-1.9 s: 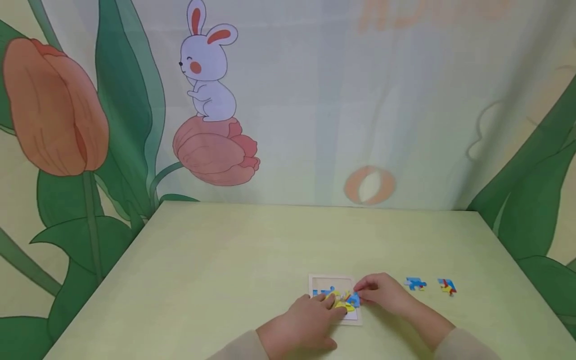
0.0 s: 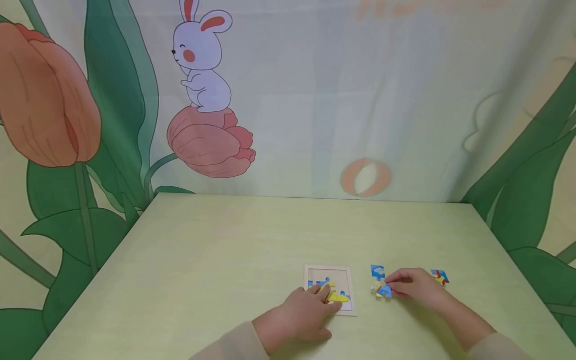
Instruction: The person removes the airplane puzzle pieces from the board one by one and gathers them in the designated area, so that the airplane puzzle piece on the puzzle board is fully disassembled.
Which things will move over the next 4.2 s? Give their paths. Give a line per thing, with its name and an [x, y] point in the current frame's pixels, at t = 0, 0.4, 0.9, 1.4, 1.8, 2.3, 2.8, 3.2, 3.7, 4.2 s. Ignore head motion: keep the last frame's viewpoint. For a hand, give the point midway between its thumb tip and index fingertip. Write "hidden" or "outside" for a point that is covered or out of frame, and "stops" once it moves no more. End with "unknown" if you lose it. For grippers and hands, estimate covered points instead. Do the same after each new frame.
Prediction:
blue and yellow puzzle piece with orange stripe: [383, 290] [396, 291] [406, 292] [416, 295] [427, 296] [438, 299] [451, 303] stops
right hand: [379, 277] [391, 278] [400, 279] [409, 281] [419, 282] [430, 283] [440, 286] [441, 287] [440, 287] [428, 277]

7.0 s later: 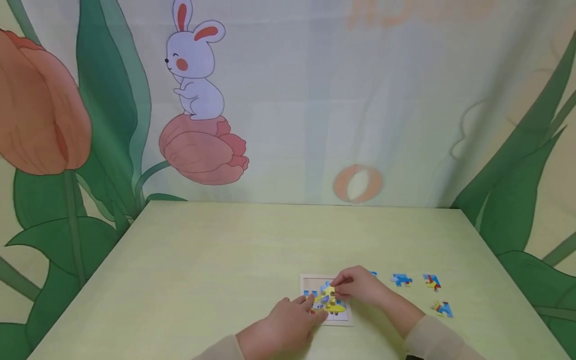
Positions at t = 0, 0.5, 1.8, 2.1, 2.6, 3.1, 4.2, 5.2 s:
yellow puzzle piece with blue windows: [327, 295] [338, 294] [367, 297] [374, 300] [390, 301] [404, 304] [410, 303] [410, 302]
right hand: [330, 280] [339, 280] [365, 283] [372, 284] [386, 287] [399, 289] [403, 287] [396, 276]

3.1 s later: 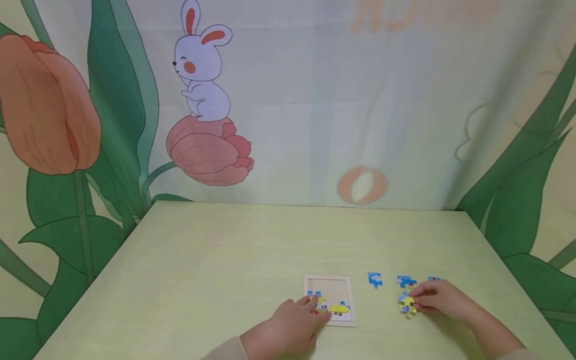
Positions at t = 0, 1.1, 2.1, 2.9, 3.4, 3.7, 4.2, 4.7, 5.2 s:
half blue, half yellow puzzle piece: [314, 295] [314, 295] [314, 295] [314, 295] [315, 297] [316, 297] [316, 296] [324, 294] [343, 293]
left hand: [324, 312] [322, 311] [309, 309] [310, 308] [311, 308] [310, 309] [311, 318] unknown
right hand: [403, 290] [407, 289] [400, 278] [325, 284] [318, 287] [317, 284] [317, 283] [325, 280] [341, 280]

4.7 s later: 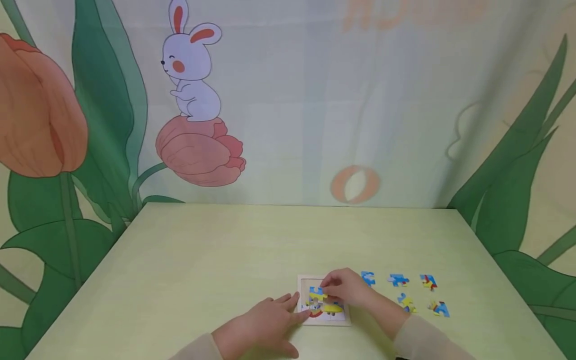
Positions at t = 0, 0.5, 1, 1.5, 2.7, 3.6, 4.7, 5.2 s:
half blue, half yellow puzzle piece: [318, 294] [336, 293] [352, 295] [366, 299] [374, 302] stops
right hand: [318, 280] [335, 280] [349, 282] [363, 286] [369, 287] [361, 283] [331, 296] [331, 294]

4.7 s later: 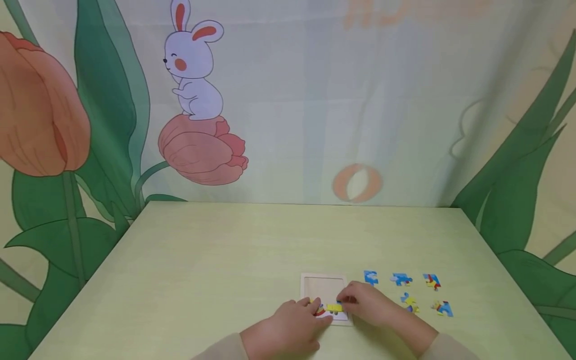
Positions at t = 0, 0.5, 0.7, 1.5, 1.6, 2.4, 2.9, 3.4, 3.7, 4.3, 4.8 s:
white and yellow corner puzzle piece: [340, 312] [340, 312] [340, 311] [349, 306] [353, 305] [377, 307] [390, 310] [408, 312] [420, 314] [434, 315] [442, 319]
right hand: [334, 295] [334, 294] [335, 293] [344, 287] [347, 288] [369, 287] [381, 290] [398, 293] [409, 294] [423, 295] [430, 297]

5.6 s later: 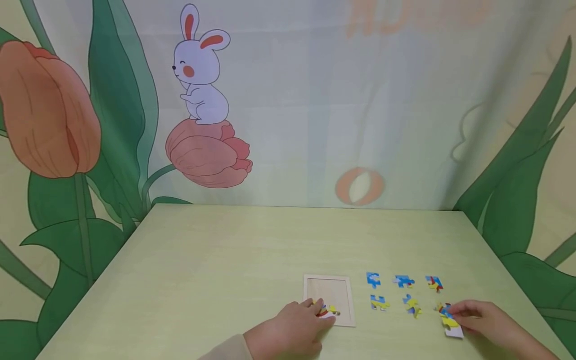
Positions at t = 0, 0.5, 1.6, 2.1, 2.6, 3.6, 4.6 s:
white, yellow and red puzzle piece: [330, 312] [330, 312] [330, 312] [330, 312] [330, 312] [328, 311] [345, 306]
right hand: [438, 306] [439, 308] [438, 309] [416, 292] [361, 294] [327, 299] [345, 291]

